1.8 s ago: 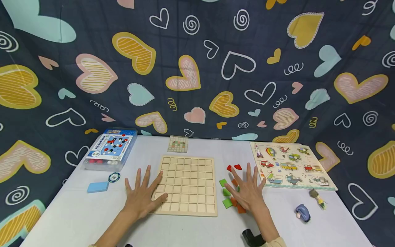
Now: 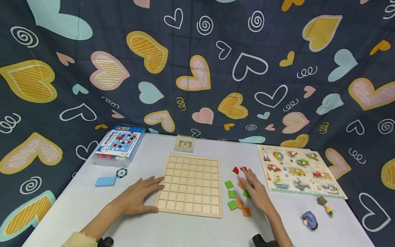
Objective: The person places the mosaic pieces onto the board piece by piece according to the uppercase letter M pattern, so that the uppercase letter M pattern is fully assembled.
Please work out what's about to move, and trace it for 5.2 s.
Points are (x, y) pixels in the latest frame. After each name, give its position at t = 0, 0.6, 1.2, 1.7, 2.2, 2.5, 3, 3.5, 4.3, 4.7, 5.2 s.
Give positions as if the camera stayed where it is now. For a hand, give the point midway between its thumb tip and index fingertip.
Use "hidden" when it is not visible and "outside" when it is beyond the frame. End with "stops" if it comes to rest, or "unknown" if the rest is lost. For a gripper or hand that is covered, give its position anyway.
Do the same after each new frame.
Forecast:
red quarter-circle mosaic piece: (244, 169) (244, 169) (243, 169) (241, 170) (242, 169) (238, 167) (224, 166) (208, 167) (183, 169) (179, 171) (178, 172)
right hand: (239, 173) (245, 167) (241, 169) (239, 170) (241, 169) (238, 168) (223, 167) (207, 168) (182, 170) stops

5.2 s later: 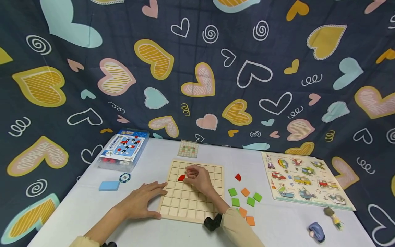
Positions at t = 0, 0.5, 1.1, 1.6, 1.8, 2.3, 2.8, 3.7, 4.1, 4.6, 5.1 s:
green square mosaic piece: (257, 197) (257, 197) (257, 197) (257, 197) (257, 197) (257, 197) (258, 196) (236, 185) (222, 179) (205, 175) (198, 176)
right hand: (183, 175) (179, 175) (198, 172) (235, 173) (248, 177) (258, 196) (259, 196) (237, 185) (223, 180) (206, 176) (198, 176)

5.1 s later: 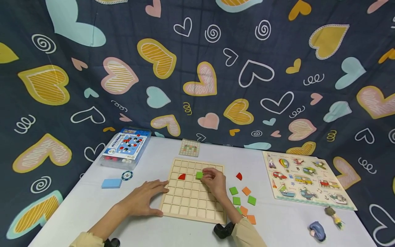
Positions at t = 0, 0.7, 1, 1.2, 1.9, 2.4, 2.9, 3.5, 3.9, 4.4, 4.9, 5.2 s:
green square mosaic piece: (199, 175) (192, 177) (191, 177) stops
orange square mosaic piece: (251, 220) (251, 220) (251, 220) (251, 220) (251, 220) (251, 220) (251, 220) (250, 218) (252, 214) (250, 202) (238, 189) (226, 184)
right hand: (200, 174) (192, 177) (192, 176) (191, 176) (215, 180) (248, 204) (251, 217) (250, 216) (253, 213) (250, 202) (238, 189) (227, 184)

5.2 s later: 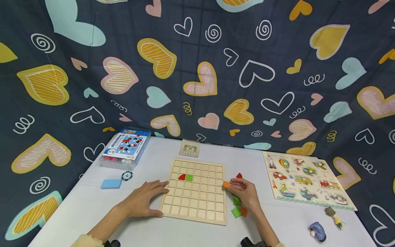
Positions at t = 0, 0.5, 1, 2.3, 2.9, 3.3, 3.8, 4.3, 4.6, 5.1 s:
orange square mosaic piece: (226, 185) (210, 180) (201, 180) (197, 178) stops
green square mosaic piece: (252, 200) (252, 200) (252, 200) (252, 200) (252, 200) (252, 200) (253, 198) (243, 190) (233, 186) (212, 180)
right hand: (227, 185) (210, 179) (200, 179) (227, 179) (251, 196) (251, 201) (253, 199) (243, 191) (233, 186) (212, 181)

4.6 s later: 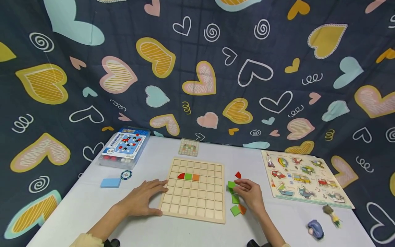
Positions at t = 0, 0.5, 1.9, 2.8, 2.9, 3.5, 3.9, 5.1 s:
green square mosaic piece: (231, 185) (211, 179) (203, 178) stops
red quarter-circle mosaic piece: (238, 175) (238, 175) (238, 174) (225, 176) (222, 176) (211, 179) stops
right hand: (232, 185) (211, 180) (236, 174) (224, 176) (221, 176) (210, 178) (212, 177) (232, 208)

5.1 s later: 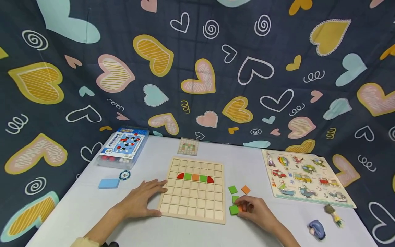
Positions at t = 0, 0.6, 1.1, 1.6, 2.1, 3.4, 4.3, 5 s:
green square mosaic piece: (234, 209) (215, 194) (196, 188) (184, 184) (180, 183) stops
orange square mosaic piece: (246, 189) (246, 189) (246, 189) (246, 189) (246, 189) (246, 189) (243, 187) (223, 186)
right hand: (233, 209) (216, 195) (196, 188) (183, 184) (181, 183) (246, 190) (243, 189) (222, 187)

